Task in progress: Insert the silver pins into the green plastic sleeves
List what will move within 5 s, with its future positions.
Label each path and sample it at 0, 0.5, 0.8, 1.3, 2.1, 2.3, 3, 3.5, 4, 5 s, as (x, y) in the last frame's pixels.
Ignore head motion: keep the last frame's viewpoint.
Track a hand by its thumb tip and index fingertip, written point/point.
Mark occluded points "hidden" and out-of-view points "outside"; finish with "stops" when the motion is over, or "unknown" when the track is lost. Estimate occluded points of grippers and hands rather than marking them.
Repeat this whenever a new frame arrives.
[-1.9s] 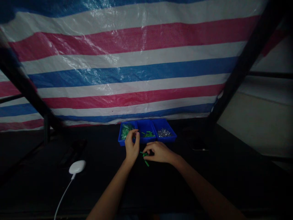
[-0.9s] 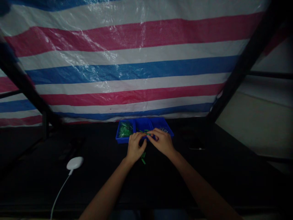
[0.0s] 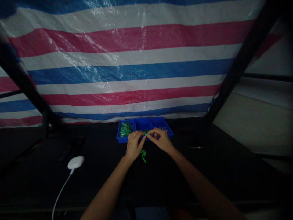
left hand: (146, 137)/(146, 136) (145, 137)/(146, 136) (145, 137)/(146, 136) (147, 138)/(148, 136) (146, 138)/(147, 137) (144, 136)/(145, 136) (144, 136)/(145, 135) (143, 135)/(144, 134) (140, 133)/(141, 132) (138, 133)/(140, 131)
right hand: (149, 136)/(147, 135) (149, 136)/(147, 135) (148, 137)/(146, 136) (148, 138)/(146, 138) (148, 137)/(146, 135) (148, 136)/(147, 134) (149, 134)/(147, 133) (150, 133)/(148, 132) (147, 140)/(144, 139) (140, 150)/(138, 151)

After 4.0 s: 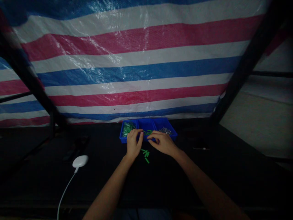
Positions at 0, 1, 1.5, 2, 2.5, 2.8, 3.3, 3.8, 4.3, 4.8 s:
green plastic sleeve: hidden (141, 153) (141, 153) (144, 144) (148, 134) (147, 135) (148, 136) (148, 136) (147, 134) (150, 135)
left hand: (143, 134)/(144, 132) (141, 133)/(143, 131) (142, 133)/(143, 132) (142, 134)/(143, 132) (147, 137)/(148, 137) (147, 138)/(148, 138) (148, 139)/(149, 139) (148, 139)/(149, 138) (146, 136)/(147, 135) (148, 138)/(149, 137)
right hand: (150, 140)/(147, 139) (143, 151)/(141, 151) (143, 153)/(142, 153) (146, 144)/(144, 145) (150, 136)/(149, 134) (148, 137)/(147, 135) (148, 138)/(147, 135) (148, 138)/(147, 136) stops

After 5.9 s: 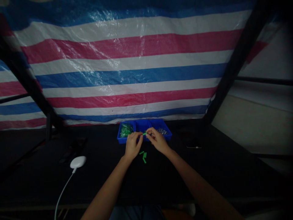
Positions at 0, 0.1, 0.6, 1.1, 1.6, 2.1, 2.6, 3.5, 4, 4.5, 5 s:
green plastic sleeve: (142, 152) (142, 152) (142, 152) (142, 152) (142, 152) (142, 152) (142, 152) (142, 145) (145, 134) stops
right hand: (147, 135)/(146, 133) (147, 135)/(146, 133) (146, 136)/(145, 134) (151, 132)/(149, 132) (148, 136)/(145, 136) (143, 154)/(141, 153) (143, 153)/(141, 153) (143, 146)/(141, 144) (148, 134)/(146, 132) (147, 136)/(145, 134) (146, 136)/(144, 134)

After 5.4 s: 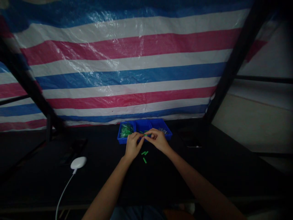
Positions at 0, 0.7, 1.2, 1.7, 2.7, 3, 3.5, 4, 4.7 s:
green plastic sleeve: (146, 153) (146, 153) (146, 153) (146, 153) (146, 153) (146, 153) (146, 153) (146, 153) (147, 138)
right hand: (145, 137)/(144, 135) (145, 138)/(144, 135) (145, 137)/(145, 135) (145, 138)/(145, 138) (152, 130)/(152, 133) (149, 134)/(149, 133) (146, 141)/(145, 141) (149, 154)/(148, 152) (149, 139)/(148, 138)

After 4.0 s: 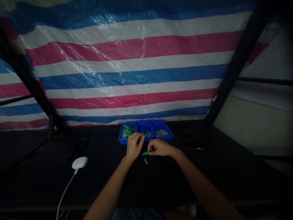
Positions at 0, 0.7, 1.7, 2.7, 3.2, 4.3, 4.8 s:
green plastic sleeve: (147, 153) (149, 138) (147, 137) stops
right hand: (150, 155)/(149, 153) (150, 140)/(149, 139) (147, 138)/(146, 135) (148, 139)/(147, 137) (148, 140)/(147, 140) (148, 137)/(147, 136) (147, 138)/(146, 137)

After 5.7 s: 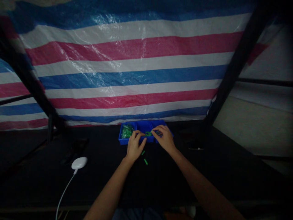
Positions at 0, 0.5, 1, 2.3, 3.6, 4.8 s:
green plastic sleeve: (143, 153) (143, 153) (143, 153) (147, 136) stops
right hand: (153, 132)/(152, 131) (154, 133)/(152, 133) (147, 144)/(146, 144) (150, 137)/(149, 136) stops

